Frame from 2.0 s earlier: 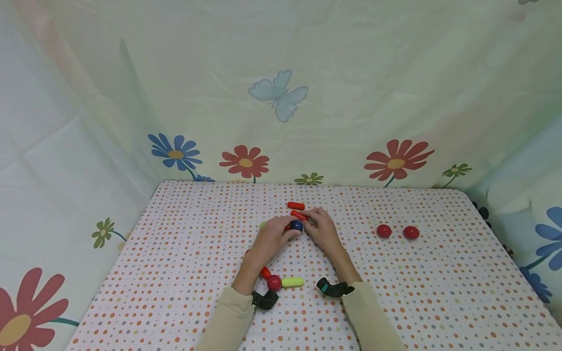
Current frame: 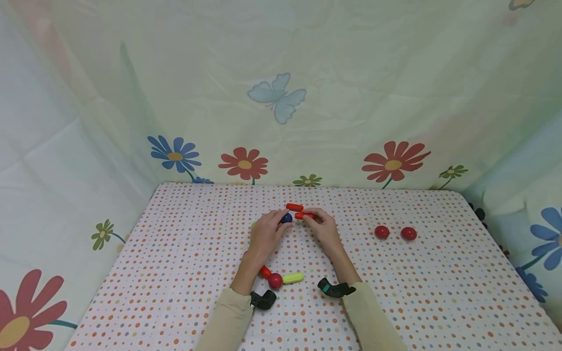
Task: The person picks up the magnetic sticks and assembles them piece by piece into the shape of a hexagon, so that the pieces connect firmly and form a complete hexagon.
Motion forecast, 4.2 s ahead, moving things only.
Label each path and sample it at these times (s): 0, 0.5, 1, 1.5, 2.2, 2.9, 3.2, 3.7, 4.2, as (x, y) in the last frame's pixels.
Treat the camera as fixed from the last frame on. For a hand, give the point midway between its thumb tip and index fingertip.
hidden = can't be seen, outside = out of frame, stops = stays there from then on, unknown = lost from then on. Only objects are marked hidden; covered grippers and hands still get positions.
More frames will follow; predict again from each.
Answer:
chain of magnetic sticks and balls: (287, 218) (287, 219) (285, 218) (279, 215) (258, 216) (253, 210) (253, 209) (255, 211) (261, 214)
red magnetic stick: (302, 215) (302, 217) (300, 217) (292, 217) (276, 219) (271, 210) (270, 210) (273, 212) (273, 215)
left hand: (303, 217) (303, 218) (301, 218) (295, 214) (281, 215) stops

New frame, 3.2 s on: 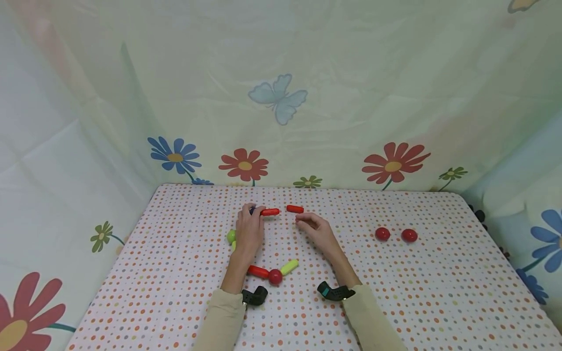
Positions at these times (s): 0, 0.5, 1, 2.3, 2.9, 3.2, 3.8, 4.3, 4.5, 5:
right hand: (309, 220) (309, 220) (308, 220) (309, 221) (309, 221) (309, 220) (311, 225) (338, 233) (360, 233) (389, 229)

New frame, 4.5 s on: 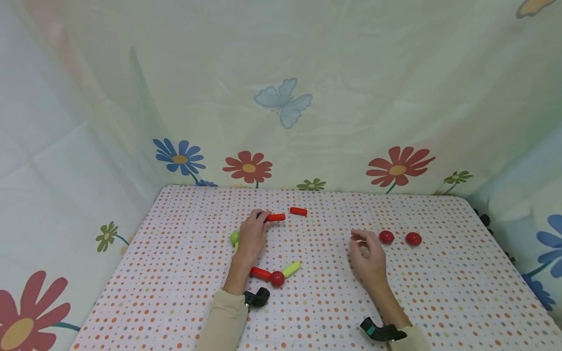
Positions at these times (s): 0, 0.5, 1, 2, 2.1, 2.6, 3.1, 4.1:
red magnetic ball: (386, 237) (387, 237) (386, 237) (374, 237) (372, 237) (350, 231) (309, 223) (294, 218)
right hand: (364, 236) (393, 232) (392, 232) (385, 236) (382, 236) (360, 230) (322, 221) (308, 216)

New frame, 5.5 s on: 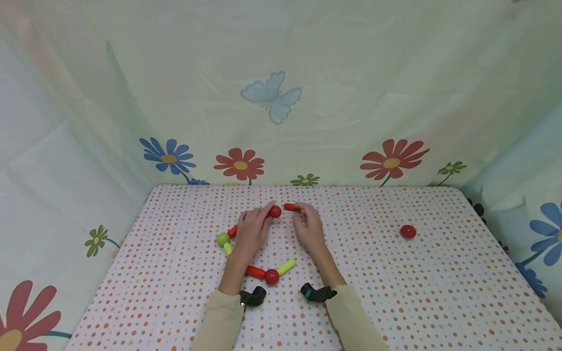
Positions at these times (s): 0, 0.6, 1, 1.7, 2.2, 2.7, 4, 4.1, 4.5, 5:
chain of magnetic sticks and balls: (234, 231) (235, 231) (235, 231) (239, 221) stops
red magnetic stick: (292, 207) (293, 216) (294, 215) (289, 215) (288, 217) (287, 218) (286, 219) (286, 219) (283, 219) (281, 217)
right hand: (306, 211) (302, 215) (304, 213) (299, 215) (298, 216) (297, 217) (294, 218) (294, 217) (299, 213) (301, 212)

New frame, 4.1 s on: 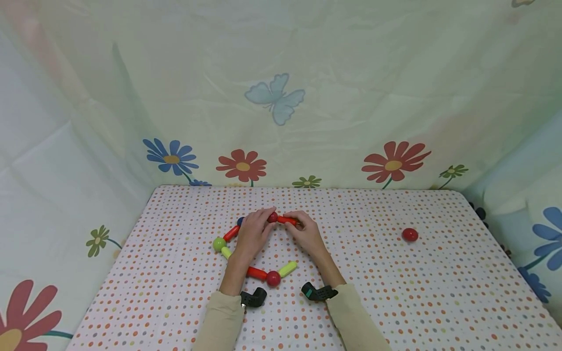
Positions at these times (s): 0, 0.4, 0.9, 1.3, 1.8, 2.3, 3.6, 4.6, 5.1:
chain of magnetic sticks and balls: (241, 222) (240, 222) (237, 223) (236, 224) (231, 225) stops
red magnetic stick: (287, 220) (284, 220) (283, 219) (281, 223) stops
red magnetic ball: (272, 217) (272, 217) (269, 215) (266, 215) (260, 216) hidden hidden hidden hidden
red magnetic ball: (410, 235) (410, 235) (410, 235) (410, 235) (410, 235) (410, 235) hidden (394, 231) (355, 228)
right hand: (296, 219) (300, 215) (303, 214) (306, 213) (306, 213) (307, 214) (403, 222) (403, 227) (363, 225)

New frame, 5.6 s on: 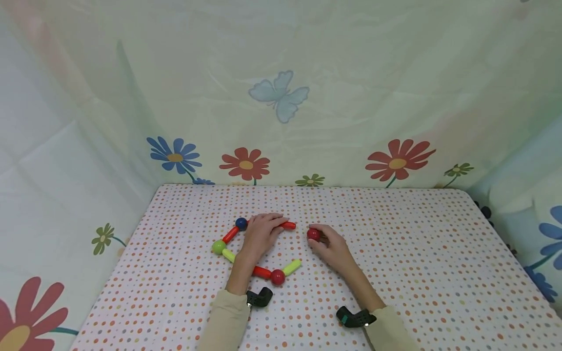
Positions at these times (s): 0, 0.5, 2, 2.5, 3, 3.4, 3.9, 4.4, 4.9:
chain of magnetic sticks and balls: (241, 224) (245, 224) (247, 224) (246, 224) (246, 224) (246, 224) (246, 223) (255, 223) (257, 222)
red magnetic stick: hidden hidden (262, 224) (261, 224) (261, 224) (261, 224) (262, 223) (270, 224) (273, 222)
red magnetic stick: (288, 225) (292, 229) (292, 229) (291, 229) (291, 229) (290, 231) (290, 230) (297, 232) (298, 230)
red magnetic ball: (313, 234) (309, 233) (306, 234) (306, 233) (305, 234) (303, 239) (304, 240) (311, 242) (312, 244)
left hand: (297, 224) (301, 228) (299, 261) (303, 268) (306, 259) (305, 257) (251, 238) (260, 239) (263, 240)
right hand: (322, 233) (317, 231) (318, 234) (318, 232) (319, 232) (319, 235) (311, 242) stops

